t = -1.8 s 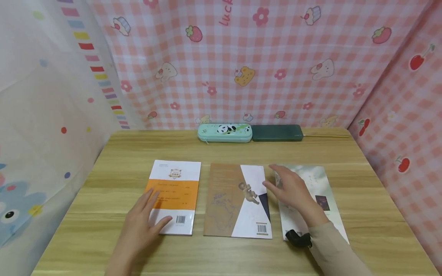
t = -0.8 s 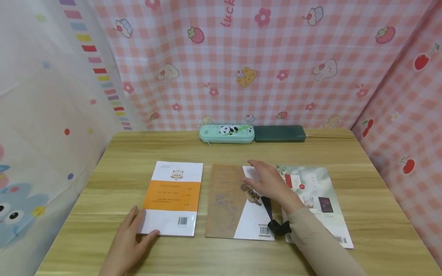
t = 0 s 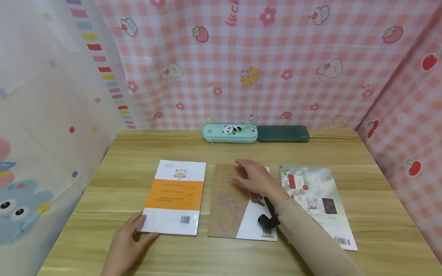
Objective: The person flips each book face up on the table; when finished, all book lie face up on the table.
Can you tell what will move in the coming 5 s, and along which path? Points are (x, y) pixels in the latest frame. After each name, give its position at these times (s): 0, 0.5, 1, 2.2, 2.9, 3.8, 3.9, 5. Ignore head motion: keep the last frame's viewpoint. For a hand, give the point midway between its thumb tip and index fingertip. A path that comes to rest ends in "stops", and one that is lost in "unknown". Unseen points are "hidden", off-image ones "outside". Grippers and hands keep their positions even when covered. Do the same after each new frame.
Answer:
orange and white illustrated book: (176, 195) (176, 195) (176, 195) (176, 195) (175, 198) (173, 186) (173, 186) (164, 184)
left hand: (154, 219) (150, 221) (152, 220) (152, 219) (152, 221) (147, 217) (146, 216) (136, 216)
right hand: (232, 167) (222, 167) (213, 166) (204, 163) (204, 164) (201, 151) (201, 150) (194, 141)

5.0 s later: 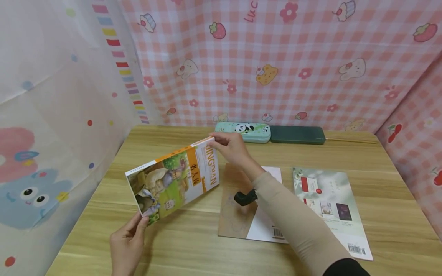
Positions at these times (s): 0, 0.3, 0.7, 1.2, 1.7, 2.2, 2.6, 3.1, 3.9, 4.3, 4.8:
orange and white illustrated book: (176, 180) (177, 181) (177, 182) (177, 188) (179, 194) (180, 194) (180, 195) (180, 194) (180, 193) stops
left hand: (148, 210) (145, 209) (144, 207) (145, 212) (147, 215) (141, 199) (143, 184) (150, 183) (148, 196) (155, 204) (156, 204)
right hand: (207, 138) (206, 139) (204, 144) (200, 155) (198, 160) (207, 172) (215, 188) (215, 190) (213, 173) (209, 171) (207, 164)

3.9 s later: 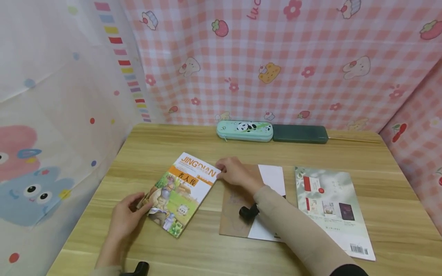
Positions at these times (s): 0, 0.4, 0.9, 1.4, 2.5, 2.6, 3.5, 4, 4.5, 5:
left hand: (150, 195) (157, 203) (158, 202) (179, 197) (210, 195) (212, 195) (228, 203) (232, 213) stops
right hand: (214, 172) (211, 169) (209, 163) (219, 160) (244, 161) (246, 162) (266, 164) (272, 167) (271, 168) (278, 163)

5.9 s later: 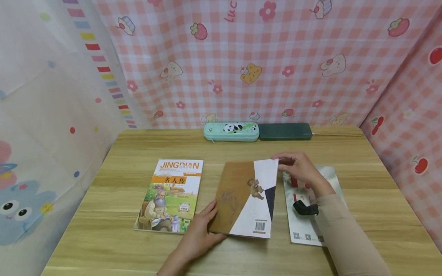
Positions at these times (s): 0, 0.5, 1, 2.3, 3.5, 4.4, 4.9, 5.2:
brown and white Da Vinci book: (246, 197) (248, 187) (241, 179) (239, 195) stops
left hand: (222, 216) (217, 212) (216, 209) (215, 206) (208, 181) (214, 186) (217, 193) (217, 199)
right hand: (271, 162) (271, 151) (268, 138) (245, 154) (262, 179) (269, 178) (265, 168) (260, 169)

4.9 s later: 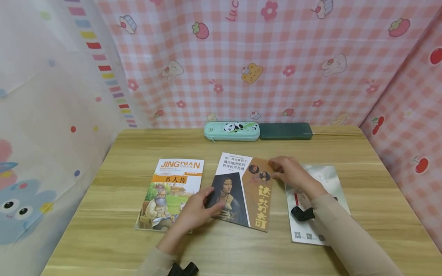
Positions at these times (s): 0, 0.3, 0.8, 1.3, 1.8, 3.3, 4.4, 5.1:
left hand: (217, 192) (218, 198) (219, 205) (221, 197) (231, 197) (274, 215) (292, 224) (293, 224)
right hand: (266, 167) (261, 168) (258, 171) (264, 166) (276, 166) (313, 169) (327, 169) (328, 169)

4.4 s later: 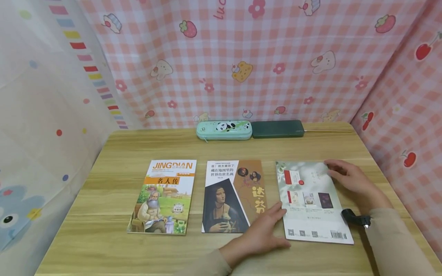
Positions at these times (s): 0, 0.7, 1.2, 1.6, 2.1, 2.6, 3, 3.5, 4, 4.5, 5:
white magazine with pale green back: (311, 200) (311, 200) (311, 201) (312, 201) (312, 200) (315, 197) (316, 188) (317, 179) (310, 177) (303, 186) (299, 190)
left hand: (285, 222) (286, 221) (286, 221) (286, 220) (285, 220) (284, 221) (279, 210) (279, 204) (281, 211) (275, 211) (273, 205)
right hand: (319, 165) (320, 166) (324, 165) (324, 168) (322, 166) (329, 165) (337, 155) (343, 146) (331, 138) (306, 142) (296, 152)

